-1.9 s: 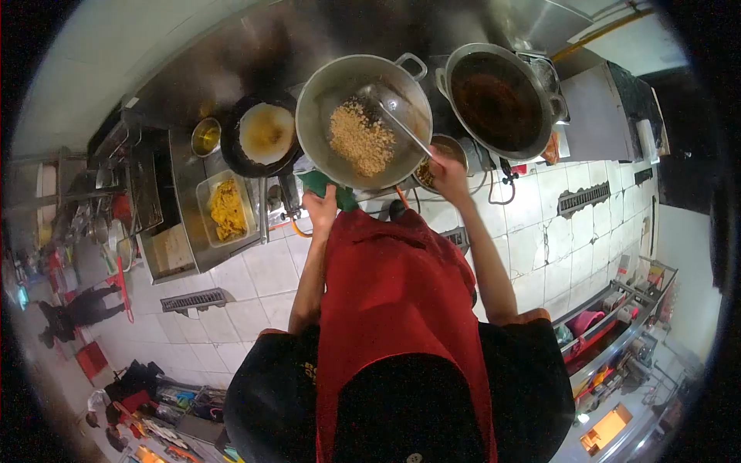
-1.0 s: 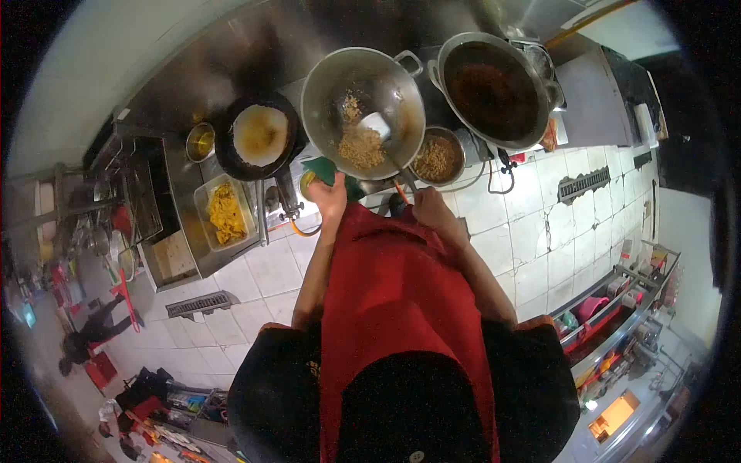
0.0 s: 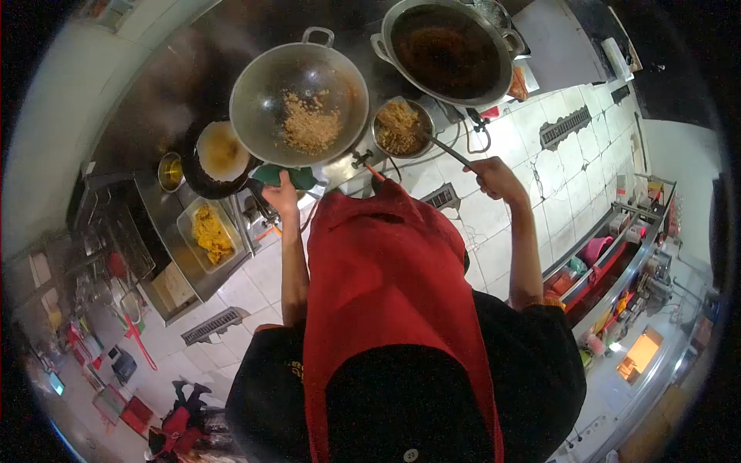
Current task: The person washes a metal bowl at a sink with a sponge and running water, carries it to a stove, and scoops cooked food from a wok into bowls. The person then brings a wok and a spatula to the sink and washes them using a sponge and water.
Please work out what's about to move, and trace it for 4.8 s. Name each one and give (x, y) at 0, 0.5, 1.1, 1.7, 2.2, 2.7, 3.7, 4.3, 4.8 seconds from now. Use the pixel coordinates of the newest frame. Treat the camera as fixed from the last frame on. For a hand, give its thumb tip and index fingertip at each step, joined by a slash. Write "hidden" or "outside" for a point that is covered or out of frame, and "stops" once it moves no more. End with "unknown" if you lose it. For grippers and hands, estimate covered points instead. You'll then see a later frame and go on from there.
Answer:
silver metal wok: (299, 105) (293, 109) (315, 104) (315, 109) (315, 108) (318, 107) (313, 106) stops
long metal spatula: (435, 141) (434, 137) (354, 138) (380, 143) (397, 139) (344, 123) (368, 133) (365, 120) (372, 123)
green cloth pot holder: (284, 176) (278, 183) (293, 180) stops
left hand: (282, 171)/(282, 173) (279, 176)/(282, 181) (295, 173)/(294, 176) (291, 180)/(291, 187) (293, 182)/(292, 184) (298, 176)/(296, 185) (299, 178)/(298, 178) stops
right hand: (477, 175)/(468, 172) (460, 178)/(458, 167) (402, 170)/(391, 152) (441, 149)/(439, 153) (456, 145)/(442, 138) (390, 148)/(381, 135) (414, 165)/(401, 144) (401, 162)/(394, 135) (396, 169)/(393, 137)

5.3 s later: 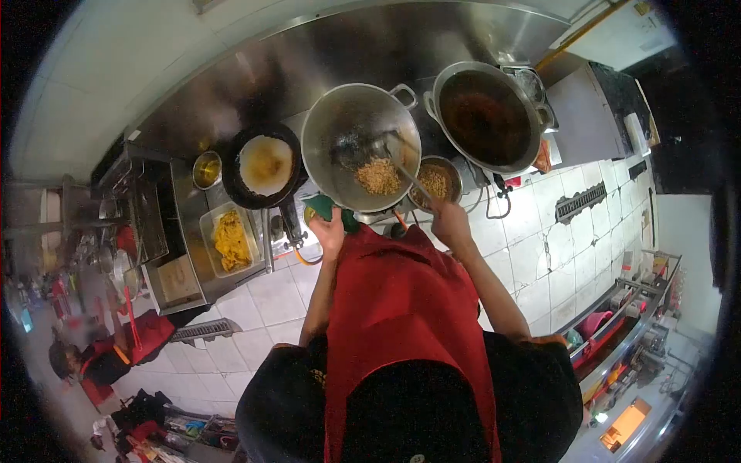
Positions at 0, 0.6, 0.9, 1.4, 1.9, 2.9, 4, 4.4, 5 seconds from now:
silver metal wok: (360, 147) (373, 150) (374, 156) (382, 159) (391, 154) stops
long metal spatula: (409, 175) (407, 163) (434, 182) (438, 186) (468, 182) (476, 186) (452, 161) (440, 180) (421, 156)
green cloth pot holder: (330, 211) (345, 218) (349, 224) (365, 226) (370, 215) (365, 215) (362, 207) stops
left hand: (336, 205)/(333, 204) (349, 211)/(348, 211) (353, 220)/(350, 220) (370, 221)/(370, 220) (374, 210)/(373, 210) (370, 210)/(369, 210) (368, 202)/(364, 206) (366, 205)/(364, 205) (364, 204)/(364, 218)
right hand: (437, 219)/(436, 195) (452, 197)/(443, 184) (480, 195)/(469, 186) (472, 212)/(464, 195) (504, 198)/(501, 193) (516, 207)/(508, 197) (488, 186)/(483, 183) (478, 198)/(473, 192) (455, 186)/(450, 177)

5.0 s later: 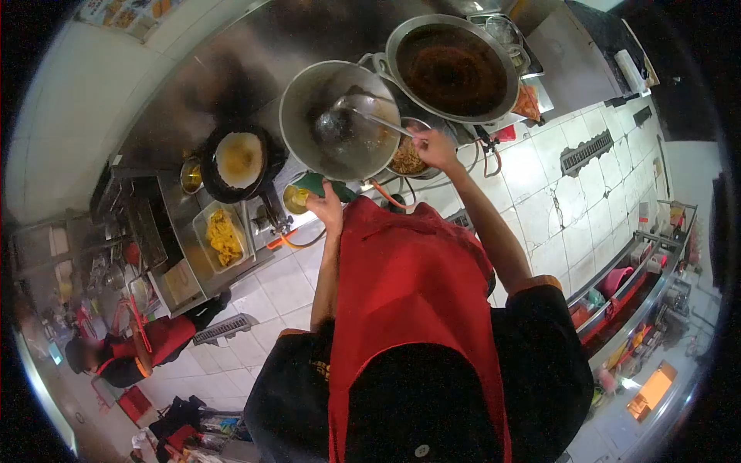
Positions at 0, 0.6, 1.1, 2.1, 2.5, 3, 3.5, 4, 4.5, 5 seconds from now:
silver metal wok: (339, 120) (330, 121) (318, 118) (286, 159) (317, 204) (390, 254) (468, 259) (538, 245) (608, 229) (630, 213)
long metal spatula: (374, 119) (406, 128) (429, 157) (428, 186) (411, 217) (402, 306) (470, 269) (528, 255) (595, 232) (636, 218)
green cloth pot holder: (322, 185) (312, 182) (299, 177) (260, 226) (295, 266) (354, 307) (411, 294) (497, 245) (591, 211) (623, 190)
left hand: (324, 179)/(327, 193) (312, 177)/(315, 182) (302, 176)/(297, 181) (260, 218)/(258, 224) (295, 258)/(297, 261) (354, 303)/(356, 308) (414, 290)/(412, 293) (504, 245)/(496, 243) (594, 213)/(589, 212) (624, 192)/(621, 191)
right hand: (416, 144)/(411, 136) (456, 148)/(448, 140) (471, 198)/(462, 181) (446, 227)/(445, 215) (443, 270)/(431, 268) (426, 330)/(417, 338) (471, 315)/(466, 320) (508, 294)/(499, 297) (580, 252)/(569, 253) (636, 207)/(624, 211)

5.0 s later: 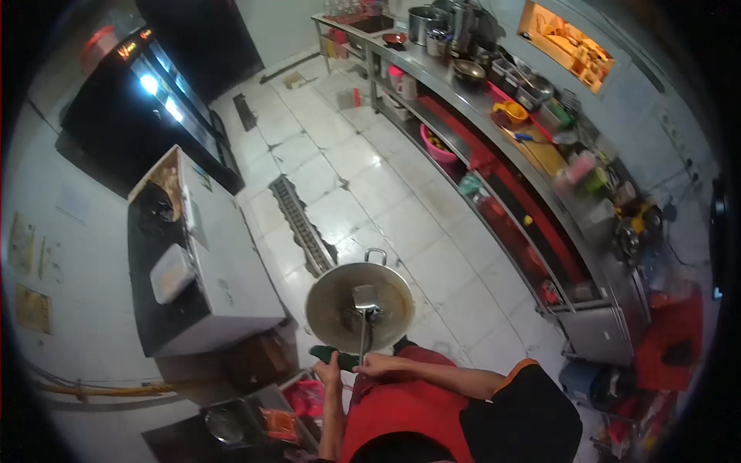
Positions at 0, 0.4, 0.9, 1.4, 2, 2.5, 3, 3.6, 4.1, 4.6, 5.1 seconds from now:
silver metal wok: (360, 308) (300, 230) (270, 143) (261, 102) (292, 51) (338, 18) (364, 17) (374, 28) (376, 36) stops
long metal spatula: (365, 325) (296, 232) (265, 141) (257, 94) (288, 50) (332, 19) (355, 12) (368, 26) stops
green cloth pot holder: (333, 357) (269, 259) (237, 150) (235, 97) (264, 41) (311, 3) outside (358, 7) (360, 15) (357, 12) (353, 3)
left hand: (334, 350)/(336, 358) (277, 262)/(277, 266) (242, 157)/(242, 161) (238, 106)/(237, 107) (267, 49)/(266, 51) (315, 11)/(314, 13) (346, 6)/(344, 8) (361, 15)/(358, 17) (363, 22)/(360, 25) (358, 19)/(356, 21) (353, 10)/(354, 11)
right hand: (350, 369)/(362, 373) (286, 265)/(303, 279) (257, 150)/(259, 169) (242, 97)/(253, 106) (270, 50)/(270, 57) (316, 16)/(314, 20) (343, 8)/(341, 10) (359, 21)/(357, 23) (378, 15)/(379, 17) outside outside

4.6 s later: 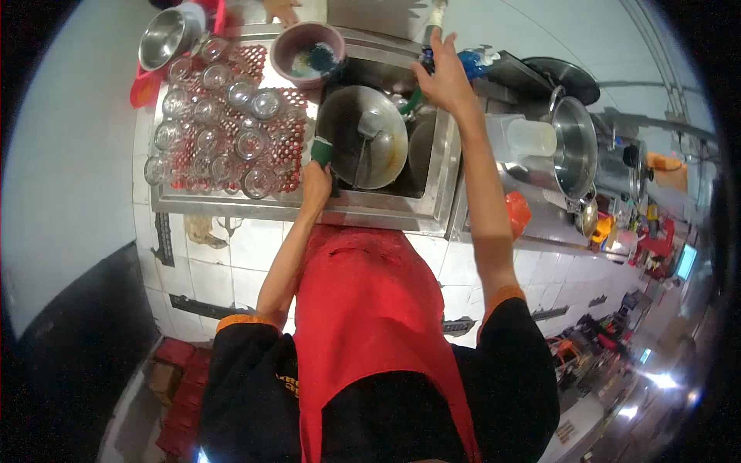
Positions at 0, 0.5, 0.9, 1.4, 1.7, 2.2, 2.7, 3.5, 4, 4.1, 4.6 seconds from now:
green cloth pot holder: (323, 157) (324, 173) (320, 184) (313, 187) (323, 180) (382, 195) (437, 233) (466, 220) stops
short green hose: (415, 100) (415, 100) (424, 92) (400, 115) (403, 111) (409, 106) stops
left hand: (330, 164)/(320, 167) (328, 183)/(323, 176) (324, 189)/(319, 186) (318, 190)/(313, 189) (326, 186)/(319, 183) (382, 219)/(375, 204) (422, 160)/(424, 151) (414, 104)/(421, 91) (364, 215)/(364, 204) (354, 214)/(354, 204) (354, 187)/(355, 175)
right hand: (415, 62)/(436, 30) (413, 57)/(433, 34) (402, 82)/(407, 92) (411, 77)/(409, 101) (404, 81)/(403, 92) (388, 193)/(382, 179) (458, 214)/(441, 212) (486, 211)/(492, 217) (385, 125)/(395, 110) (376, 125)/(383, 114) (372, 114)/(371, 115)

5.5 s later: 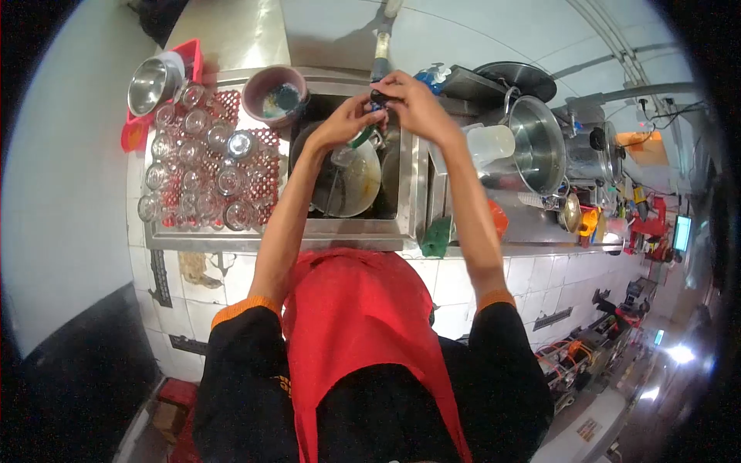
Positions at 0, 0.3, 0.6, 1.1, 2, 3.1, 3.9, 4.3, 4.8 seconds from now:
short green hose: (364, 134) (364, 130) (370, 136) (353, 138) (350, 125) (350, 158) (356, 122) (359, 124) (366, 121)
left hand: (381, 110)/(387, 103) (364, 75)/(387, 94) (364, 77)/(383, 97) (372, 77)/(380, 105) (399, 63)/(383, 84) (338, 145)/(349, 161) (352, 135)/(352, 125) (355, 134)/(355, 125) (377, 129)/(376, 125)
right hand: (387, 106)/(378, 85) (383, 98)/(376, 84) (382, 98)/(382, 92) (365, 132)/(362, 123) (359, 111)/(356, 111) (336, 156)/(342, 160) (362, 93)/(380, 91) (366, 94)/(384, 98) (365, 96)/(381, 98)

